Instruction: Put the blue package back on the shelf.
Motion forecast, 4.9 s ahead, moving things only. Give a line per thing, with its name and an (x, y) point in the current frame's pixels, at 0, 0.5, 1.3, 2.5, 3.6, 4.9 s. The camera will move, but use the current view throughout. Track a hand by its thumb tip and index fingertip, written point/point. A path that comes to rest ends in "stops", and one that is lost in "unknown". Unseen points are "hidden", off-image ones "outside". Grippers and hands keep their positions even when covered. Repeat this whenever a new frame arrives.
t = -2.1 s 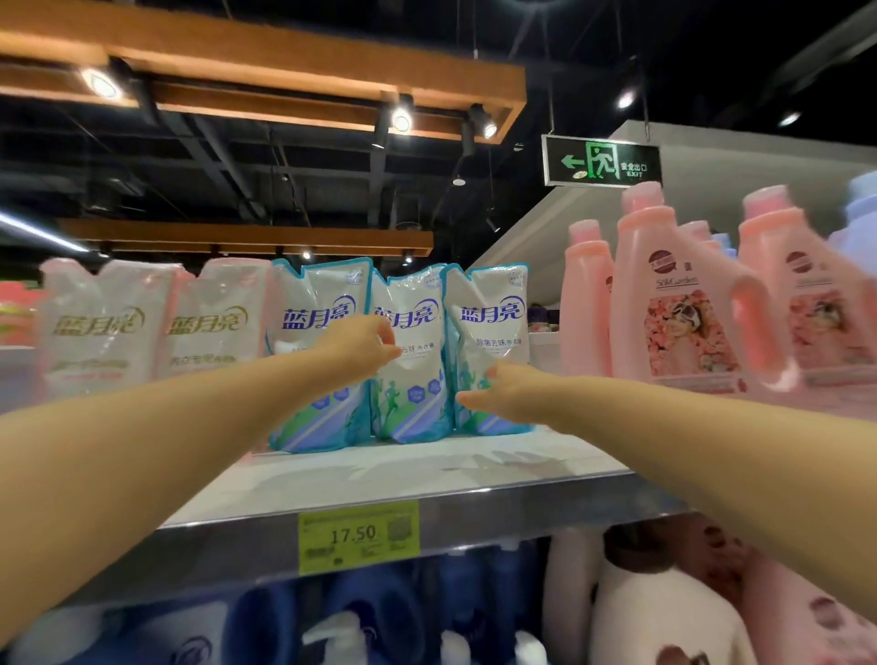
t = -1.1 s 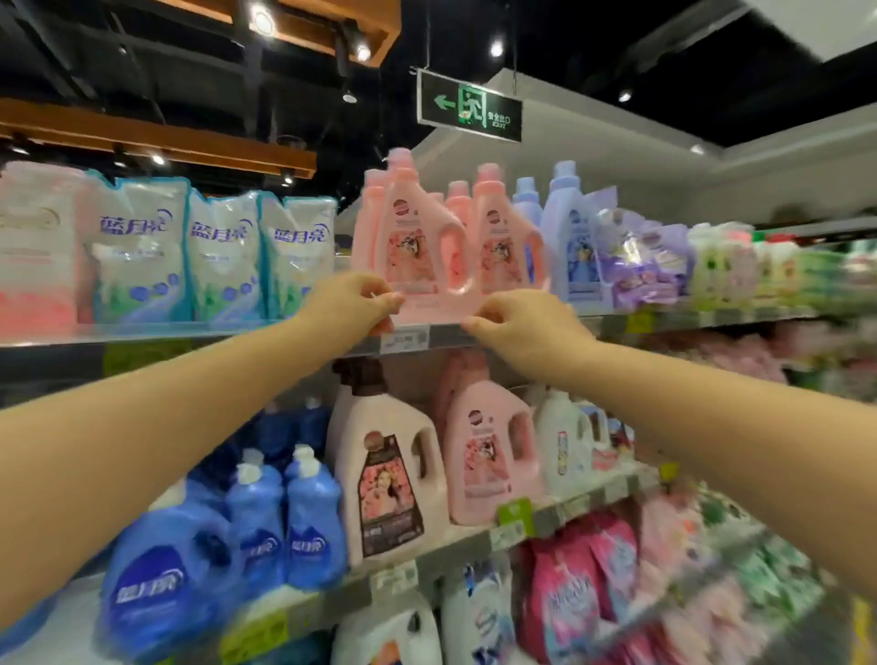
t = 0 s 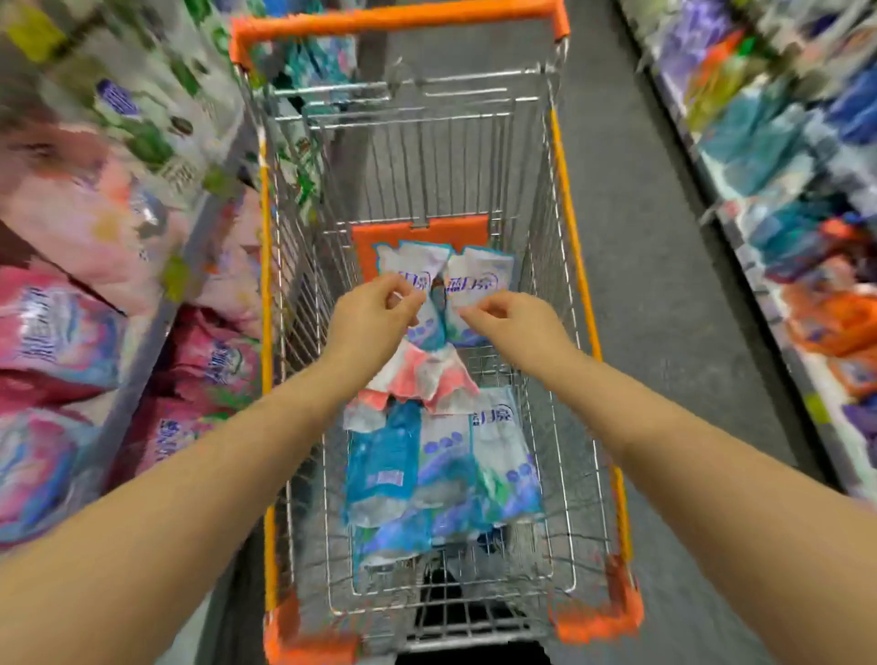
blue and white detergent pouch: (384, 462) (384, 462) (387, 446) (431, 536) hidden hidden
left hand: (416, 291)/(415, 303) (410, 454)/(366, 435) (374, 454)/(365, 439) outside unknown
right hand: (458, 307)/(461, 325) (457, 437)/(473, 432) (440, 466)/(471, 442) (617, 658)/(409, 407) unknown

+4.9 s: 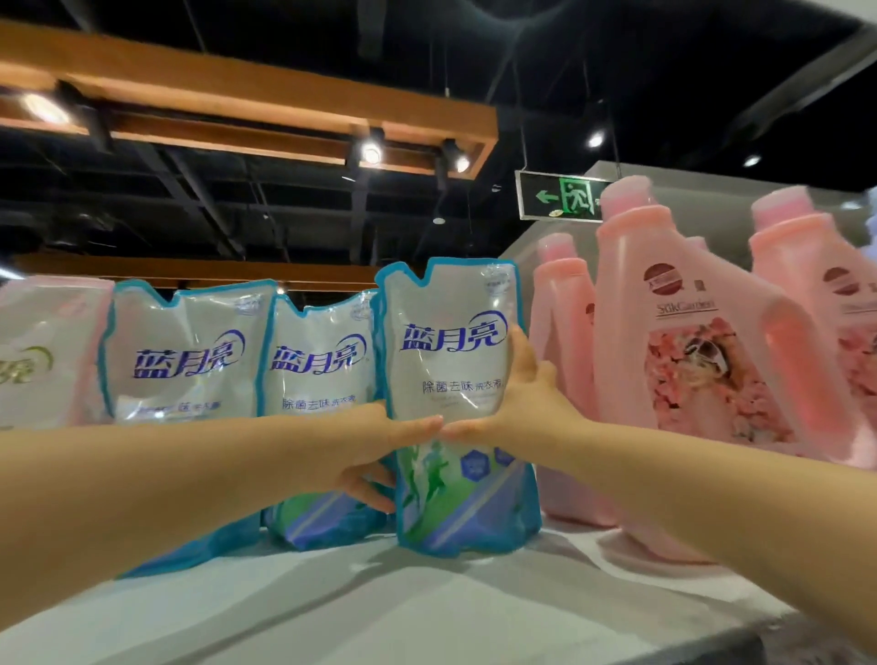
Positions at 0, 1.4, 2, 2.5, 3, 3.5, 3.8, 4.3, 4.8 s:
left hand: (450, 424)/(443, 427) (445, 476)/(435, 457) (473, 448)/(414, 411) (689, 493)/(740, 564) unknown
right hand: (434, 434)/(509, 318) (451, 469)/(512, 364) (466, 453)/(512, 374) (714, 461)/(686, 501) unknown

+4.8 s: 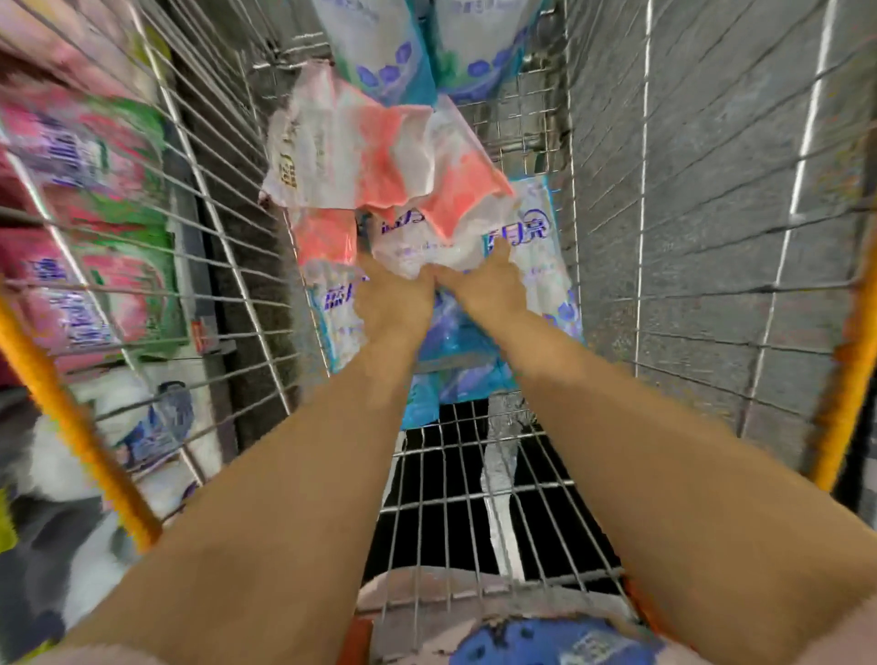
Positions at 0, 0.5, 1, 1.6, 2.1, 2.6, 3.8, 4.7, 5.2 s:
blue and white detergent pouch: (436, 274) (440, 287) (483, 410) hidden hidden hidden hidden hidden hidden
left hand: (430, 265)/(362, 252) (422, 262)/(429, 278) (470, 353)/(424, 338) unknown
right hand: (428, 266)/(494, 244) (446, 275)/(456, 284) (503, 406)/(491, 437) unknown

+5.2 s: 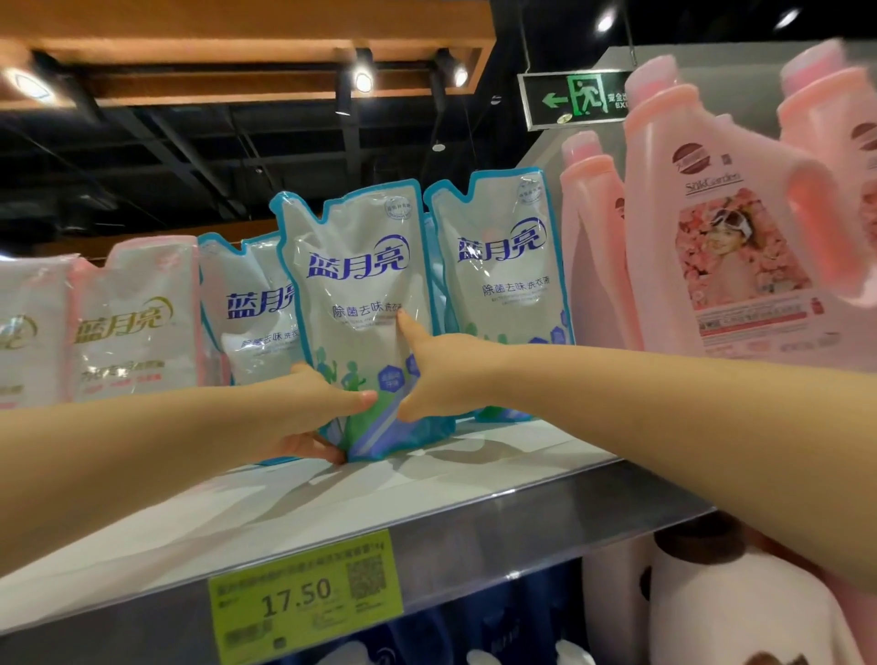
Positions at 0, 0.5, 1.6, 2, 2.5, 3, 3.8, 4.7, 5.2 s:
blue and white detergent pouch: (367, 322) (383, 317) (386, 312) (394, 316) stops
left hand: (381, 398)/(341, 382) (399, 395)/(360, 376) (384, 376)/(319, 317) (399, 358)/(366, 308) (446, 397)/(420, 418) unknown
right hand: (402, 406)/(396, 300) (416, 399)/(413, 297) (397, 425)/(412, 294) (409, 413)/(407, 260) (562, 425)/(542, 355) unknown

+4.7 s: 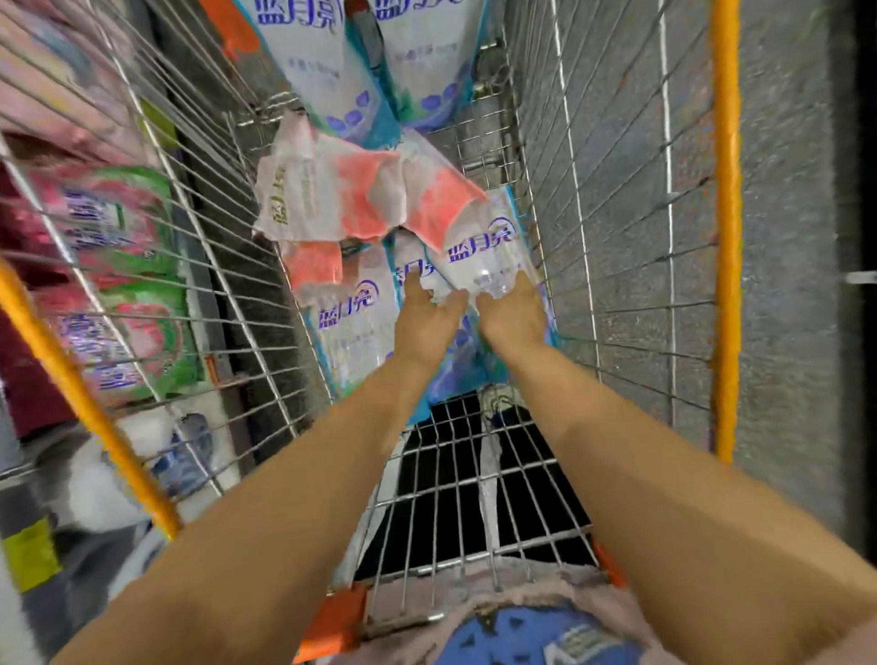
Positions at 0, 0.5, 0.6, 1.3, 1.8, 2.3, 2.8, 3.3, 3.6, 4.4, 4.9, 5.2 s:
blue and white detergent pouch: (496, 267) (494, 277) (491, 275) (442, 323) (188, 649) hidden hidden hidden hidden hidden hidden hidden
left hand: (461, 287)/(421, 267) (485, 296)/(476, 303) (482, 289)/(473, 296) (448, 307)/(438, 338) (142, 615)/outside unknown
right hand: (476, 295)/(503, 276) (498, 296)/(517, 285) (500, 292)/(517, 284) (454, 305)/(407, 349) outside/(171, 408) unknown

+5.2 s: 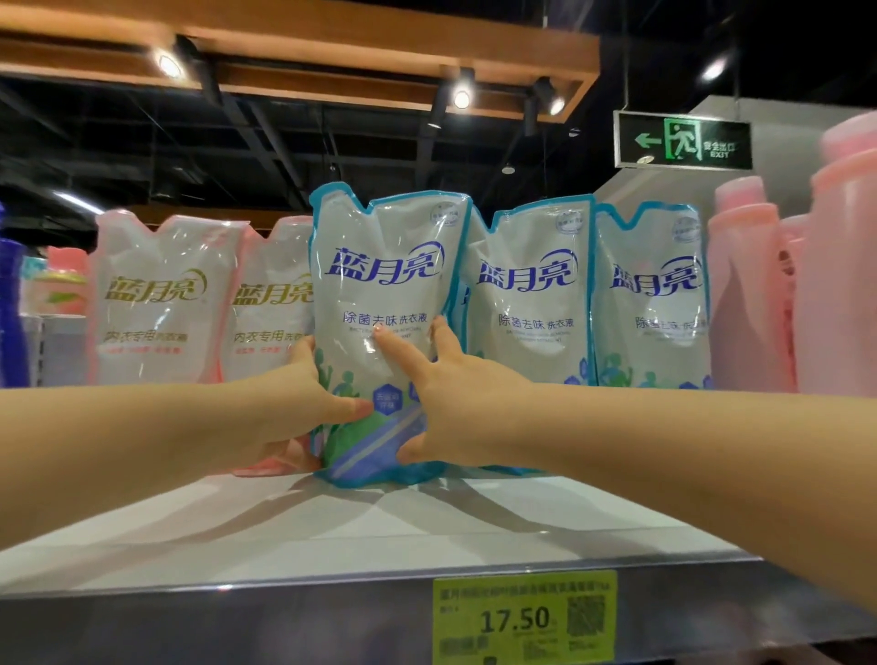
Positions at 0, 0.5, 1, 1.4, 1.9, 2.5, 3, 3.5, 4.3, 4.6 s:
blue and white detergent pouch: (529, 326) (529, 326) (529, 326) (529, 326) (529, 326) (540, 333) (538, 331) (539, 335) (534, 346) (536, 344)
blue and white detergent pouch: (388, 333) (396, 335) (411, 335) (407, 331) (407, 332) (410, 327) (405, 326) (407, 333) (404, 348) (401, 350)
left hand: (374, 410)/(319, 339) (380, 413)/(338, 348) (403, 408)/(356, 350) (404, 411)/(360, 364) (410, 417)/(362, 381) (420, 412)/(362, 380) (404, 415)/(345, 377) (394, 349)/(320, 294) (471, 217)/(453, 167) (465, 216)/(450, 174)
right hand: (398, 447)/(374, 323) (402, 442)/(380, 324) (420, 443)/(405, 321) (422, 441)/(413, 314) (514, 392)/(504, 347) (549, 406)/(584, 409) (488, 369)/(546, 389) (536, 348)/(591, 359) (487, 191)/(480, 206) (514, 181)/(503, 199)

